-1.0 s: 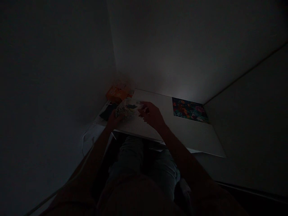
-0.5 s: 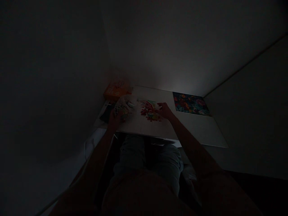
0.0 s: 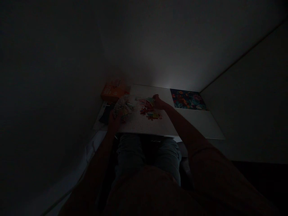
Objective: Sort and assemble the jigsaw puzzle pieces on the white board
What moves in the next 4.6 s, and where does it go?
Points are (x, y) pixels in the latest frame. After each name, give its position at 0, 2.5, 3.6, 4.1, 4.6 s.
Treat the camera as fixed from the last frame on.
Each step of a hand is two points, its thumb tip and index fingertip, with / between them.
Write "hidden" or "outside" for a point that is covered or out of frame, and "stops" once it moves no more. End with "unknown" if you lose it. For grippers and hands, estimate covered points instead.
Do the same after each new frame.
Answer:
right hand: (150, 109)/(153, 98) (144, 105)/(146, 100) (145, 113)/(143, 106) (145, 114)/(146, 106) (131, 102)/(130, 94)

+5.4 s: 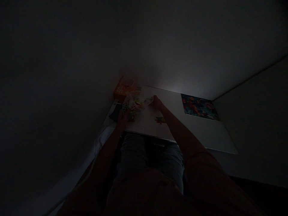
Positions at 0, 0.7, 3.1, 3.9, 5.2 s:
clear plastic bag of light-colored puzzle pieces: (132, 106) (134, 106) (149, 110) (133, 103) (127, 82)
left hand: (131, 109)/(128, 107) (132, 111)/(129, 108) (154, 118)/(148, 106) (132, 96)/(132, 94) (134, 74)/(128, 63)
right hand: (149, 104)/(151, 100) (166, 107)/(165, 105) (156, 105)/(155, 98) (147, 90)/(146, 90) (181, 125)/(180, 122)

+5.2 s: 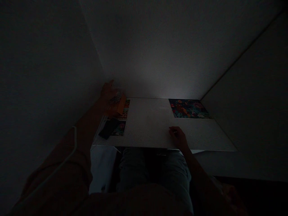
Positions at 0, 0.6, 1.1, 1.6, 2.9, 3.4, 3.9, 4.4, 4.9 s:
dark floral jigsaw puzzle: (189, 109) (189, 109) (189, 109) (189, 109) (181, 127) stops
clear plastic zip bag: (155, 115) (155, 115) (155, 115) (155, 115) (147, 125) (150, 126) (148, 124) (144, 126) (144, 125)
left hand: (118, 90)/(111, 82) (147, 121)/(141, 110) (154, 129)/(150, 117) (154, 127)/(150, 118) (141, 132)/(143, 127) (143, 134)/(143, 126) (149, 141)/(143, 123) (146, 137)/(140, 121) (144, 137)/(137, 121)
right hand: (171, 131)/(171, 128) (169, 134)/(166, 128) (170, 134)/(174, 122) (174, 124)/(174, 119) (168, 149)/(170, 137) (156, 135)/(154, 130) (150, 134)/(146, 121) (155, 131)/(149, 123) (169, 148)/(168, 138)

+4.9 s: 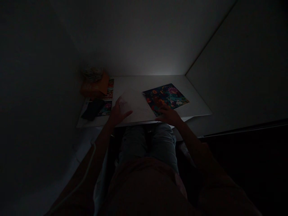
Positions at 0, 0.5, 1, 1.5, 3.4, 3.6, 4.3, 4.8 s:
clear plastic zip bag: (131, 103) (131, 102) (131, 103) (133, 103) (130, 102) (128, 97) (128, 99) (130, 96)
orange puzzle piece: hidden hidden hidden (163, 97) (135, 103) (126, 101) stops
left hand: (132, 111)/(122, 96) (132, 112)/(122, 96) (131, 112)/(122, 97) (131, 112)/(122, 97) (130, 113)/(126, 101) (130, 115)/(125, 100) (124, 108)/(119, 101) (119, 103)/(120, 105)
right hand: (157, 120)/(155, 111) (157, 120)/(156, 116) (162, 105)/(161, 105) (162, 95)/(163, 97) (138, 99)/(136, 94) (138, 92)/(134, 87) (142, 90)/(134, 87) (145, 94)/(147, 84)

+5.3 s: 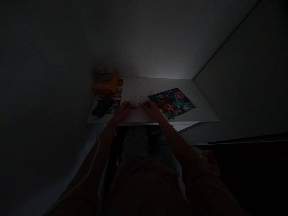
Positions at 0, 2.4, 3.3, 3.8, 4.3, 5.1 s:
clear plastic zip bag: (139, 97) (135, 93) (144, 100) (138, 95) (135, 92) (143, 93)
orange puzzle piece: hidden hidden hidden (134, 93) (131, 101) (135, 105)
left hand: (132, 104)/(132, 105) (135, 106)/(135, 98) (134, 106)/(137, 112) (129, 102)/(134, 105) (127, 100)/(134, 99) (134, 106)/(130, 101)
right hand: (141, 108)/(143, 105) (142, 86)/(136, 77) (136, 107)/(135, 103) (137, 92)/(139, 90) (139, 95)/(138, 94) (152, 87)/(152, 81)

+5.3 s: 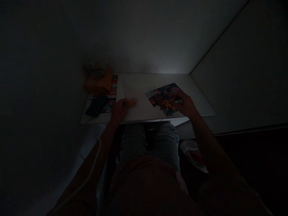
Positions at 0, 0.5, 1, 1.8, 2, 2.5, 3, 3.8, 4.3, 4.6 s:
clear plastic zip bag: (136, 94) (144, 98) (144, 97) (144, 97) (144, 96) (142, 95) stops
small blue and orange puzzle section: hidden (167, 110) (168, 111) (168, 114) (172, 99) (136, 100) stops
orange floral puzzle section: hidden hidden hidden hidden hidden hidden (173, 111) (171, 107) (175, 97) (172, 93)
left hand: (130, 104)/(128, 101) (137, 108)/(131, 95) (136, 103)/(132, 101) (132, 102)/(132, 102) (132, 102)/(133, 102) (131, 101)/(132, 103) stops
right hand: (169, 102)/(168, 96) (166, 119)/(164, 110) (169, 118)/(165, 110) (169, 117)/(163, 111) (173, 100)/(169, 93) (172, 100)/(170, 95) (171, 119)/(170, 111) (176, 110)/(174, 108) (177, 97)/(176, 95) (173, 93)/(173, 94)

